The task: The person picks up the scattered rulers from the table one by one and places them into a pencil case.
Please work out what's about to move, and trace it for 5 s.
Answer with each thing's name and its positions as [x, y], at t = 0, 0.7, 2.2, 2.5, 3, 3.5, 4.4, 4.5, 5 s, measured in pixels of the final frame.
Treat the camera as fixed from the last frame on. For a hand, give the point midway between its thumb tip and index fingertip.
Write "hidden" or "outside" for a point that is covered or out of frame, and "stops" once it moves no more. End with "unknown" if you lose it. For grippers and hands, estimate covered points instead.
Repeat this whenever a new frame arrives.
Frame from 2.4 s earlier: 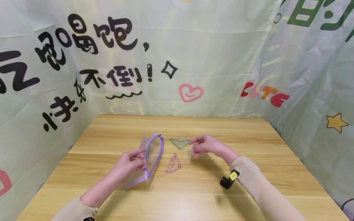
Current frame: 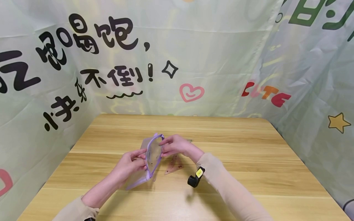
green triangle ruler: [188, 141] [188, 141] [188, 141] [188, 141] [188, 141] [179, 141] stops
right hand: [163, 148] [159, 150] [171, 144] [173, 144] [177, 142] [181, 142] [182, 144] stops

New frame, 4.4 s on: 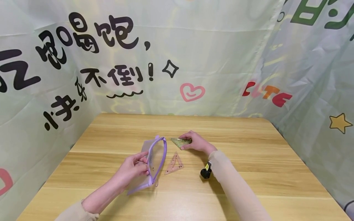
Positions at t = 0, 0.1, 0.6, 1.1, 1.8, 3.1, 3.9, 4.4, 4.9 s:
green triangle ruler: [181, 142] [180, 143] [182, 143] [182, 143] [183, 146] [176, 150] [165, 154] [162, 156] [161, 156]
right hand: [182, 144] [182, 144] [184, 143] [185, 143] [188, 143] [182, 145] [172, 150] [170, 151] [168, 151]

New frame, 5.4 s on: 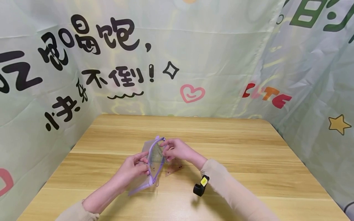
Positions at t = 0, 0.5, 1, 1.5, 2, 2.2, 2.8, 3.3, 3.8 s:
right hand: [164, 151] [163, 151] [166, 151] [168, 151] [168, 150] [169, 150] [172, 151] [174, 153] [175, 157]

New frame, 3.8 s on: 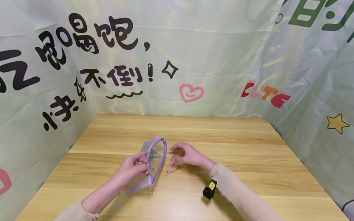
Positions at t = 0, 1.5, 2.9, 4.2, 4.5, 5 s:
pink triangle ruler: [174, 166] [173, 165] [176, 159] [176, 155] [175, 155] [172, 154]
right hand: [174, 156] [176, 161] [180, 156] [183, 150] [182, 150] [179, 149]

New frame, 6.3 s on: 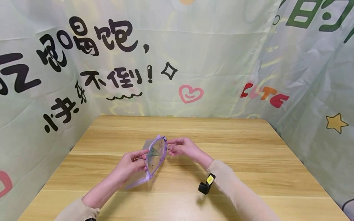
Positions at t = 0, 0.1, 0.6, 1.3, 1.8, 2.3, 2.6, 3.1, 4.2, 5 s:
purple mesh pencil case: [148, 161] [148, 161] [148, 162] [147, 162] [147, 162] [147, 162] [148, 162] [149, 162] [152, 158] [154, 154]
left hand: [149, 158] [149, 158] [149, 158] [149, 158] [149, 158] [149, 158] [149, 158] [150, 158] [160, 155] [163, 153]
right hand: [171, 147] [170, 147] [166, 149] [163, 149] [162, 148] [163, 148] [164, 148] [166, 148] [182, 147] [193, 147]

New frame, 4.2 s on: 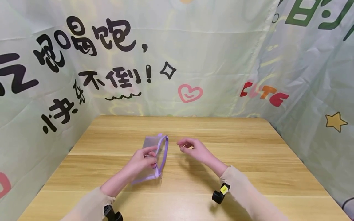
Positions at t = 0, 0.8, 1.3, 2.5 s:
left hand: [159, 155] [163, 153] [165, 154] [162, 148]
right hand: [182, 147] [192, 147] [201, 152] [211, 153]

